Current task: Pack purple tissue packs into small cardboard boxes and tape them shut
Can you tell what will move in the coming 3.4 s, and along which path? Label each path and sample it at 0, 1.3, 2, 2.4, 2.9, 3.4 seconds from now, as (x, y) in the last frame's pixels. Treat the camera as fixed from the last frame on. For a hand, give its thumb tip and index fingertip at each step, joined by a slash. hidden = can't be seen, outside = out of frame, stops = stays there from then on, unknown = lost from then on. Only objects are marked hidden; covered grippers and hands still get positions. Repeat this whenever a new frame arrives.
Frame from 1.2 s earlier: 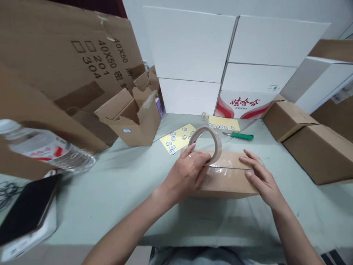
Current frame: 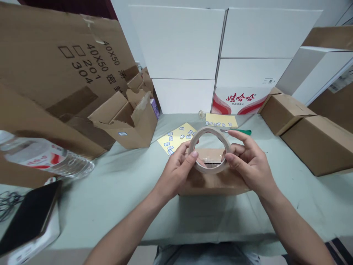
roll of clear tape: (210, 149) (205, 151) (212, 159) (212, 163) stops
left hand: (203, 150)/(201, 142) (200, 144)/(198, 158) (197, 143)/(207, 152) (208, 163)/(211, 171) (208, 168)/(212, 175) (212, 166)/(211, 172)
right hand: (225, 152)/(224, 136) (219, 165)/(216, 152) (234, 160)/(223, 154) (227, 166)/(222, 165) (224, 168)/(218, 165) (224, 167)/(219, 167)

